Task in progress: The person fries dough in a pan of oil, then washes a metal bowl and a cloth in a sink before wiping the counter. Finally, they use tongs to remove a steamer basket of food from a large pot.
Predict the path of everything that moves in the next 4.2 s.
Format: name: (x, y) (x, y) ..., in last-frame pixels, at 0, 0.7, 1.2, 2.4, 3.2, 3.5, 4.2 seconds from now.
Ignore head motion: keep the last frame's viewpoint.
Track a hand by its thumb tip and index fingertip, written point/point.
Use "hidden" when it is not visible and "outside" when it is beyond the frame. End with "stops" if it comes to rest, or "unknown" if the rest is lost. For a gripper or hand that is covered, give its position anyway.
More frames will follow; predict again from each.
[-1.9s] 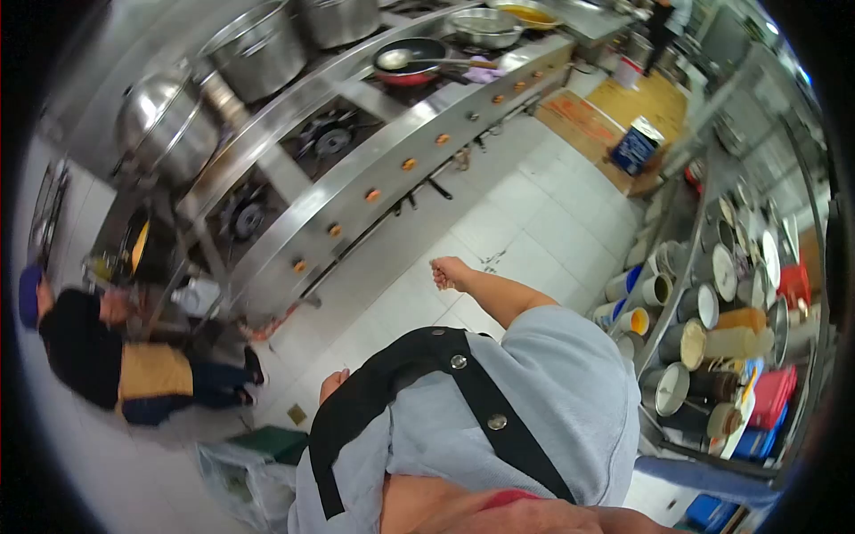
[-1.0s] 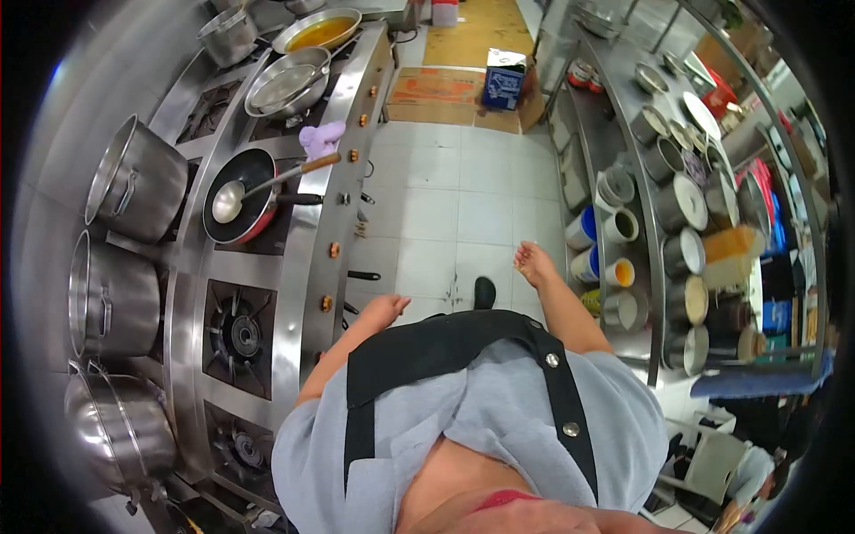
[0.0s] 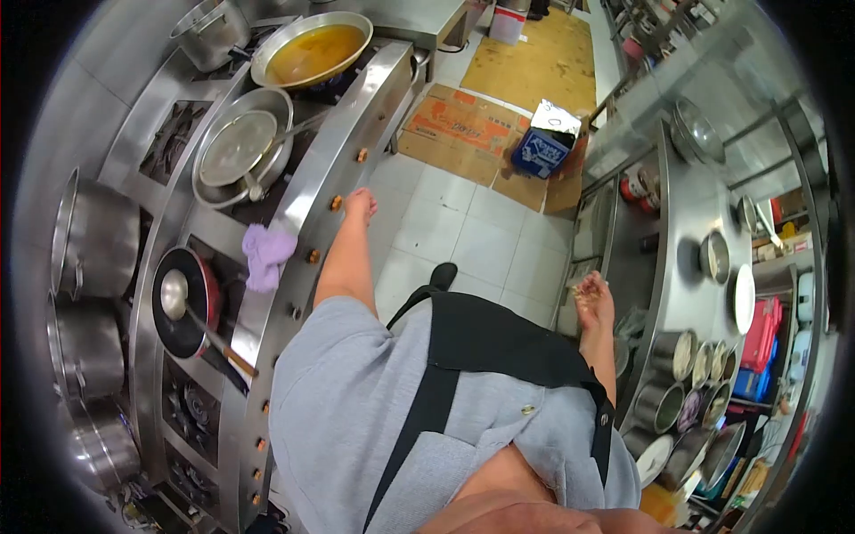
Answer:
small steel bowl of breaded food: (715, 258) (715, 258) (715, 258) (729, 242) (575, 56) (480, 17) outside
flat breaded dough piece: hidden hidden hidden (720, 259) (569, 71) (477, 29) (413, 3)
orange stove knob: (362, 155) (352, 164) (351, 169) (360, 157) stops
left hand: (369, 192)/(369, 190) (363, 151)/(362, 160) (358, 159)/(361, 161) (538, 143)/(531, 146) (461, 146)/(457, 149) (394, 157)/(389, 158) (344, 20)/(324, 19)
right hand: (598, 275)/(596, 275) (622, 155)/(619, 155) (607, 135)/(605, 135) (704, 235)/(709, 241) (572, 90)/(579, 87) (484, 45)/(485, 40) (415, 16)/(411, 12)

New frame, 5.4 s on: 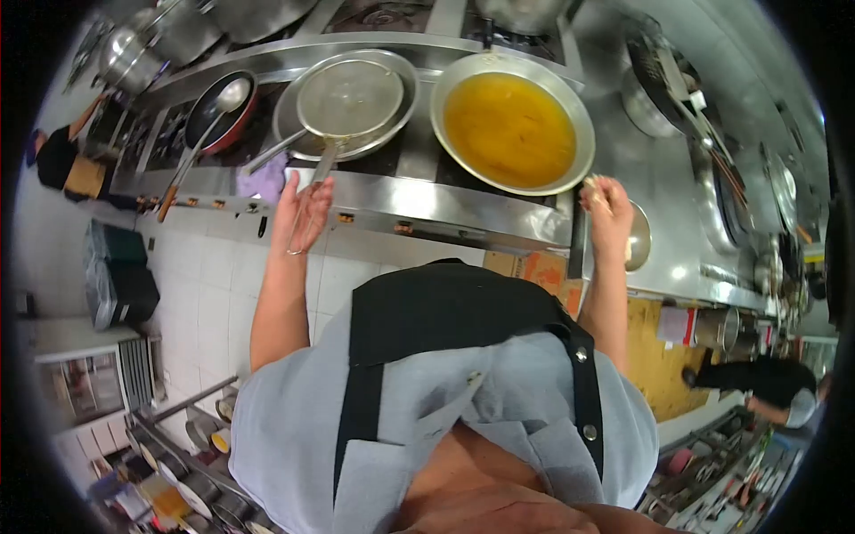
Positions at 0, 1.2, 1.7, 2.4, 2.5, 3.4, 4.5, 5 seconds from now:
flat breaded dough piece: hidden (612, 231) (641, 196) (531, 127) (528, 127) (530, 130) (550, 123) (621, 173)
left hand: (303, 177)/(322, 182) (355, 205)/(317, 182) (380, 201)/(322, 182) (378, 204)/(326, 179) unknown
right hand: (593, 187)/(592, 189) (618, 242)/(622, 230) (651, 205)/(654, 194) (535, 123)/(539, 116) (532, 123)/(536, 116) (536, 125)/(535, 117) (554, 121)/(556, 110) (627, 174)/(631, 165)

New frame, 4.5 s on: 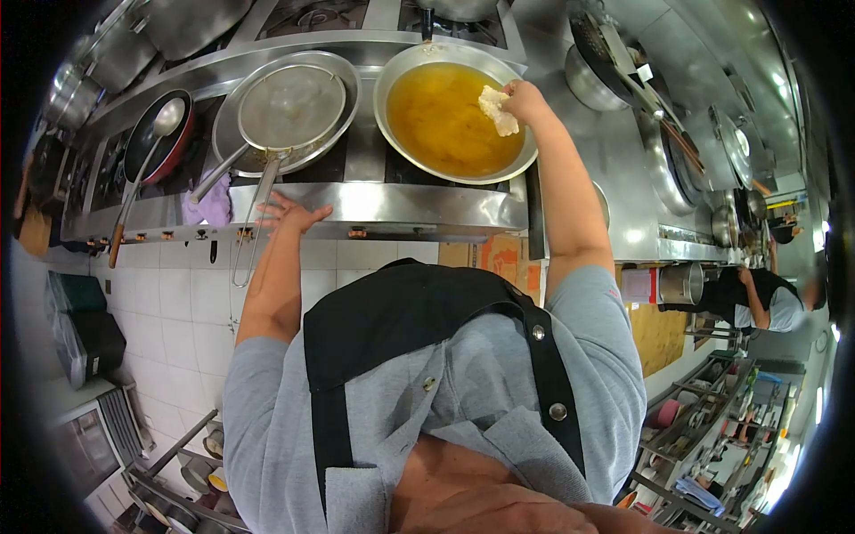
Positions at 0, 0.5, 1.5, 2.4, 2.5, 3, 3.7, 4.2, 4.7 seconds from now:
flat breaded dough piece: (498, 109) (575, 152) (576, 215) stops
bunch of green vegetable stalks: hidden hidden hidden outside outside outside outside (487, 485) (509, 308)
left hand: (331, 211)/(270, 193) (333, 210)/(270, 196) (327, 210)/(275, 191) (345, 234)/(329, 215) (414, 276)/(420, 268) outside outside (473, 490)/(480, 488) (495, 327)/(501, 323)
right hand: (503, 107)/(504, 96) (582, 153)/(585, 143) (595, 291)/(597, 286) (536, 494)/(539, 493) (516, 491)/(515, 490) (494, 507)/(495, 505) (492, 507)/(492, 504) (489, 481)/(489, 478) (530, 355)/(530, 352)

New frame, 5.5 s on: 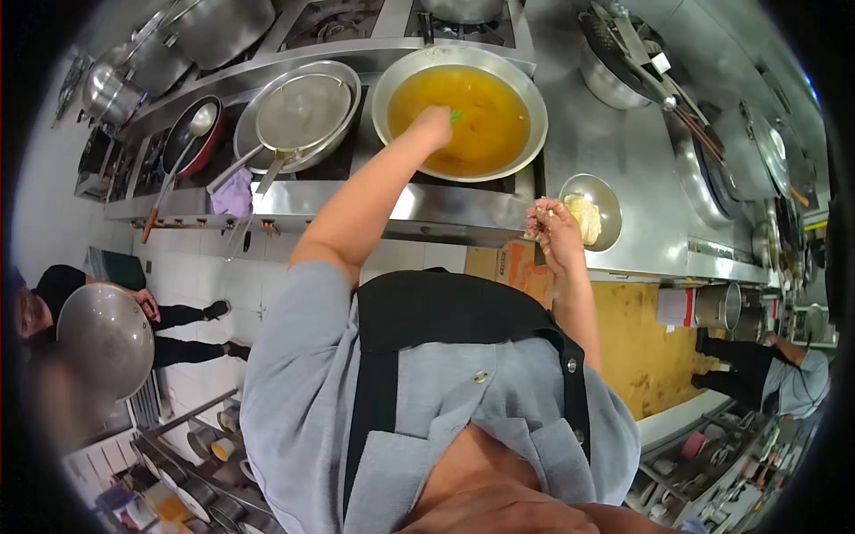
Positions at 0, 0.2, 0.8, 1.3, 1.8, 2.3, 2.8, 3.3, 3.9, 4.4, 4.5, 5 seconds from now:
left hand: (442, 123)/(448, 114) (457, 123)/(455, 123) (503, 43)/(465, 6) (464, 184)/(435, 156) (508, 255)/(509, 254) (434, 259)/(439, 266) (361, 227)/(364, 225) (359, 227)/(358, 223) (360, 226)/(361, 224) (395, 261)/(395, 263) (403, 273)/(403, 270) (398, 315)/(399, 317)
right hand: (540, 210)/(539, 205) (565, 208)/(562, 203) (593, 214)/(591, 207) (641, 171)/(639, 163) (651, 179)/(650, 171) (645, 195)/(643, 186) (660, 218)/(657, 213) (654, 234)/(652, 227) (652, 232)/(651, 226) (629, 218)/(625, 211) (614, 215)/(611, 209) (579, 218)/(594, 198)

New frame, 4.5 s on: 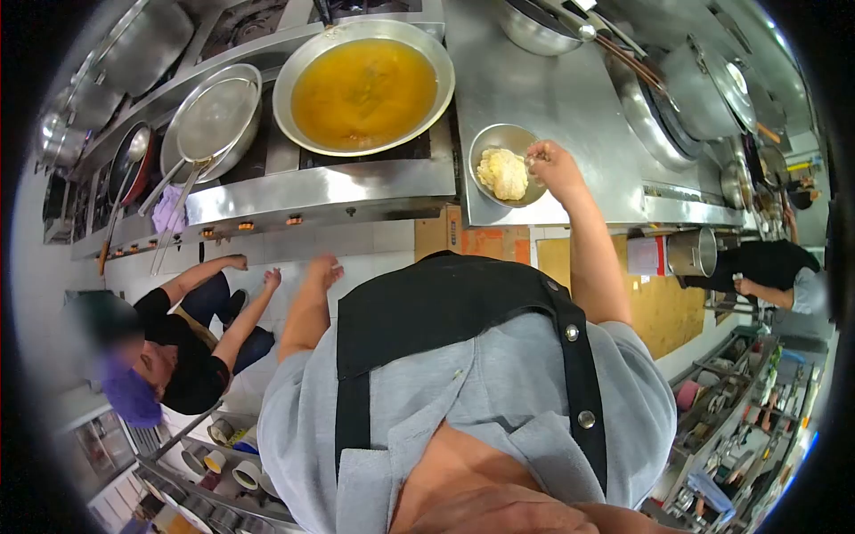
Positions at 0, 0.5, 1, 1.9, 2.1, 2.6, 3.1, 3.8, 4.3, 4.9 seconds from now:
flat breaded dough piece: (504, 174) (496, 169) (496, 170) (495, 170) (494, 172) (493, 171) (494, 174) (506, 169) (509, 161) (536, 176)
left hand: (333, 258)/(333, 255) (332, 301)/(334, 303) (332, 311)/(334, 309) (332, 312)/(328, 306) (331, 311)/(329, 306) (335, 314)/(332, 307) (338, 322)/(333, 316) (346, 307)/(342, 303) (243, 252)/(230, 252) (176, 202)/(166, 199)
right hand: (532, 163)/(530, 156) (498, 172)/(514, 149) (500, 177)/(513, 142) (501, 175)/(505, 145) (501, 176)/(505, 149) (501, 178)/(505, 155) (503, 171)/(502, 155) (523, 166)/(516, 145) (518, 155)/(517, 139) (537, 168)/(546, 159)

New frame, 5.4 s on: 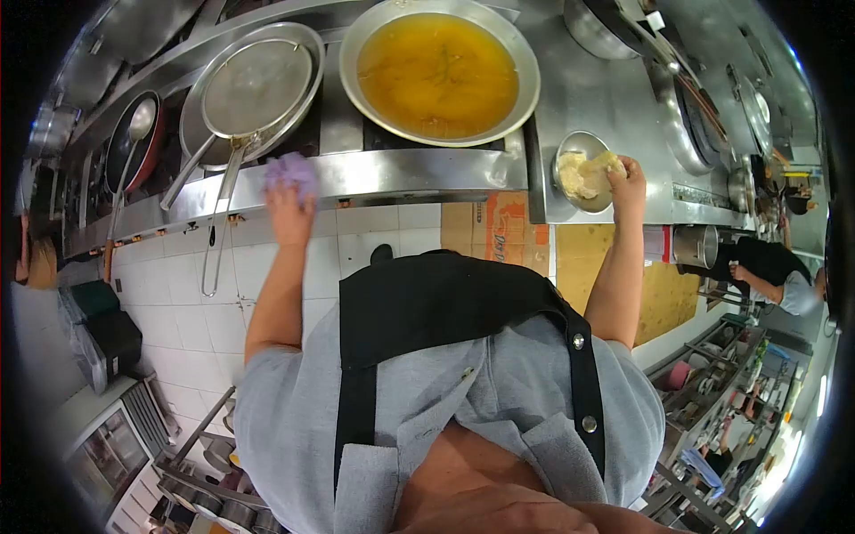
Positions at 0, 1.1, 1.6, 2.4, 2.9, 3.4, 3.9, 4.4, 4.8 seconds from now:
flat breaded dough piece: (600, 170) (618, 176) (614, 174) (610, 172) (600, 179) (602, 176) (607, 170) (606, 167) (606, 176)
purple cloth: (290, 176) (526, 216) (525, 157) (445, 181) (258, 216) (189, 226) (223, 188) stops
left hand: (308, 195)/(294, 182) (511, 220)/(525, 208) (517, 146)/(524, 127) (438, 195)/(450, 173) (249, 226)/(247, 230) (191, 227)/(172, 223) (243, 176)/(232, 164) (304, 187)/(254, 177) (283, 187)/(247, 177)
right hand: (611, 172)/(615, 161) (629, 178)/(630, 167) (621, 178)/(622, 168) (622, 177)/(622, 164) (610, 181)/(613, 167) (615, 176)/(618, 165) stops

